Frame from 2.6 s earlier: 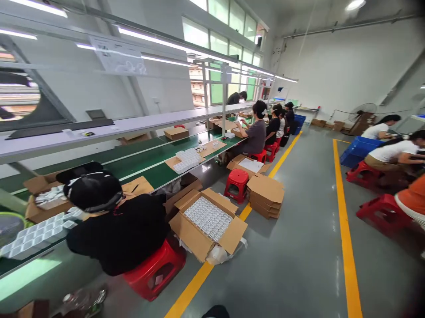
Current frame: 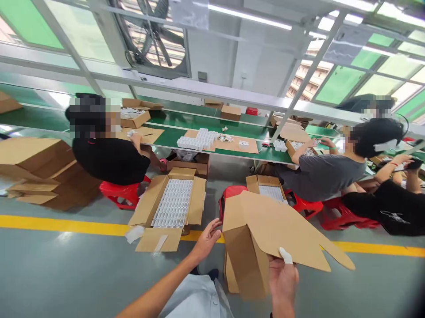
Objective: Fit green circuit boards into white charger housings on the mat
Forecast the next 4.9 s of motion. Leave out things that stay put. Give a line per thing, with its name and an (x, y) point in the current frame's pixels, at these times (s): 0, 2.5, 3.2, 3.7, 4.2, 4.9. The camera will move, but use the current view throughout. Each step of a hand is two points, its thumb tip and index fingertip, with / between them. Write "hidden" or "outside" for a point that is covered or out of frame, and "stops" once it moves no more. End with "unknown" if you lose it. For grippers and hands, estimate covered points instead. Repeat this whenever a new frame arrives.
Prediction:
shallow cardboard box with lid: (262, 238) (234, 155) (204, 128) (177, 119) (177, 125) (179, 122)
left hand: (220, 232)/(220, 219) (200, 159)/(201, 160) (189, 127)/(185, 128) (171, 118)/(168, 117) (174, 126)/(168, 125) (175, 124)/(173, 124)
right hand: (280, 245)/(287, 235) (272, 151)/(274, 150) (231, 112)/(229, 114) (208, 103)/(206, 104) (209, 116)/(208, 117) (227, 140)/(226, 140)

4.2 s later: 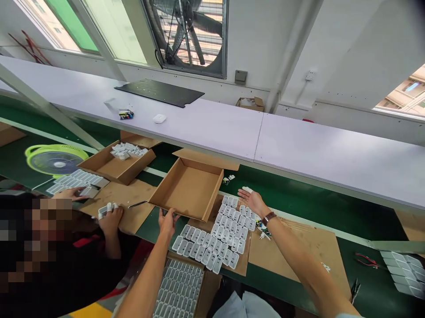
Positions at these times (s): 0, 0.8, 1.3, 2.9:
shallow cardboard box with lid: (189, 187) (193, 182) (199, 176) (197, 196)
left hand: (176, 209)/(167, 203) (180, 203)/(175, 203) (186, 191)/(181, 188) (209, 262)/(210, 262)
right hand: (246, 186)/(243, 188) (277, 251)/(274, 248) (277, 262)/(274, 259) (288, 299)/(284, 293)

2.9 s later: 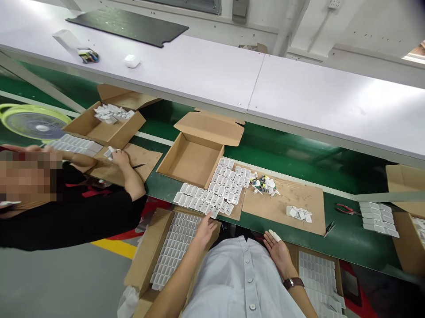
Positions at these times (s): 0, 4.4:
left hand: (208, 211)/(210, 211) (267, 221)/(266, 221)
right hand: (273, 234)/(270, 231) (272, 250)/(270, 246)

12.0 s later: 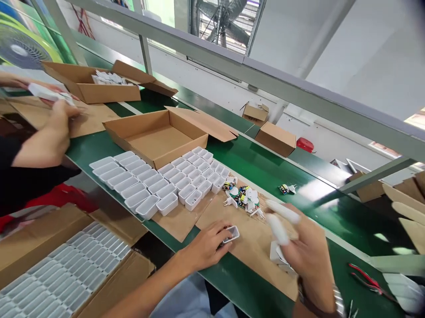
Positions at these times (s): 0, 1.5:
white charger housing: (230, 234) (214, 227)
left hand: (229, 242)/(233, 239) (221, 230)/(221, 215)

